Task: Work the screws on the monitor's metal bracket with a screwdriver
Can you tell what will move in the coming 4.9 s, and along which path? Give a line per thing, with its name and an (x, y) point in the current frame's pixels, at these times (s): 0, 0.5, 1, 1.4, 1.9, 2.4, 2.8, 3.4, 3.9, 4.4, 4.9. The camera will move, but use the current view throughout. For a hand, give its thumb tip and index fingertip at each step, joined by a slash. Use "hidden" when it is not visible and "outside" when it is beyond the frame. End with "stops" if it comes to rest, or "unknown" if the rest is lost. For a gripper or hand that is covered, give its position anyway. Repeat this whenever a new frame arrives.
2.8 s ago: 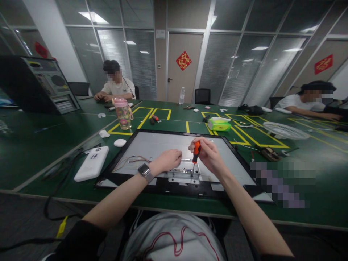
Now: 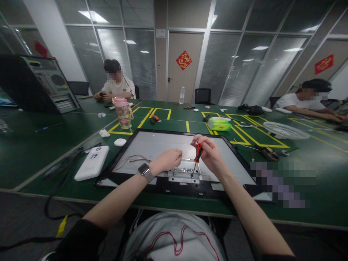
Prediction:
right hand: (201, 143)/(198, 146) (200, 143)/(196, 143) (200, 140)/(191, 138) (195, 144)/(192, 141) (195, 143)/(191, 139) (197, 142)/(193, 142) (194, 144)/(193, 143) (196, 143)/(193, 143) (200, 141)/(192, 142) (198, 141)/(193, 140) (202, 137)/(195, 140)

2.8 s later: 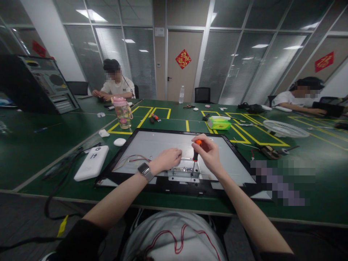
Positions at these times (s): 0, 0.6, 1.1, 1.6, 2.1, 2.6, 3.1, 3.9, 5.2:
right hand: (194, 143)/(192, 142) (195, 142)/(192, 143) (199, 140)/(192, 141) (198, 140)/(192, 140) (202, 137)/(195, 140) (198, 141)/(193, 143) (199, 140)/(193, 142) (204, 136)/(204, 148) (201, 138)/(198, 150)

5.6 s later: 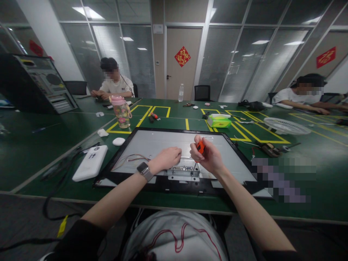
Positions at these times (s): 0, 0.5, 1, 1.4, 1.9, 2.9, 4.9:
right hand: (202, 139)/(199, 146) (203, 136)/(198, 147) (200, 136)/(196, 148) (201, 137)/(197, 145) (198, 138)/(190, 140) (198, 137)/(189, 140) (197, 141)/(191, 143)

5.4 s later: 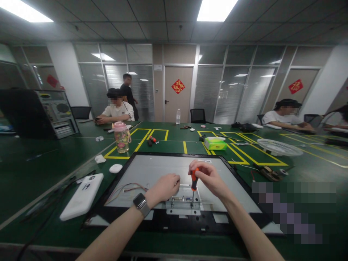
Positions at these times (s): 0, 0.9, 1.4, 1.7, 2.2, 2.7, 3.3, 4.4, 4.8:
orange and black screwdriver: (194, 185) (195, 186) (195, 184) (195, 186) (197, 184) (199, 185) (204, 189) stops
left hand: (178, 182)/(178, 187) (180, 182)/(178, 187) (179, 182)/(178, 187) (179, 182)/(178, 187) (179, 182)/(178, 187) (179, 182)/(178, 187) (176, 171)/(172, 181) (179, 159)/(174, 167) (162, 151)/(161, 153)
right hand: (195, 172)/(192, 172) (198, 171)/(194, 173) (198, 167)/(192, 168) (197, 172)/(195, 171) (200, 174)/(199, 172) (205, 166)/(204, 171) (216, 182)/(214, 178) (220, 181)/(215, 182) (221, 182)/(215, 182)

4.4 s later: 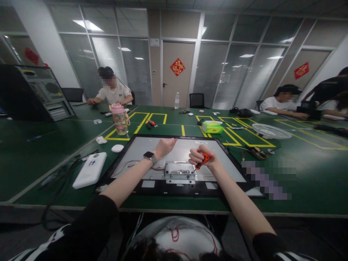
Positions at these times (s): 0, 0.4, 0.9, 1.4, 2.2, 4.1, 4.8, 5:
orange and black screwdriver: (199, 165) (199, 164) (197, 164) (196, 162) (189, 163) (197, 162) (188, 158) (189, 156)
left hand: (177, 140)/(172, 147) (161, 133)/(160, 135) (160, 133)/(149, 129) (162, 134)/(148, 132) unknown
right hand: (214, 156)/(209, 158) (215, 157)/(209, 158) (208, 154)/(206, 155) (205, 151)/(203, 152) (189, 148)/(187, 151) (202, 145)/(198, 145) (190, 150)/(184, 147) (189, 150)/(187, 145)

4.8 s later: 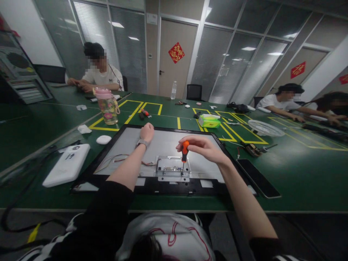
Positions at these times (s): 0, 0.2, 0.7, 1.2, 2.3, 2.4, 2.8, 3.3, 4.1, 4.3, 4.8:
left hand: (149, 127)/(153, 128) (153, 130)/(156, 133) (157, 132)/(158, 135) (159, 135)/(160, 136) (168, 149)/(167, 154) stops
right hand: (188, 147)/(180, 143) (186, 147)/(183, 142) (190, 141)/(188, 138) (190, 141)/(188, 138) (196, 140)/(188, 134) (194, 142)/(189, 138) (197, 141)/(189, 138) (189, 146)/(190, 139) (192, 147)/(192, 144) (198, 143)/(192, 143) (192, 147)/(192, 144)

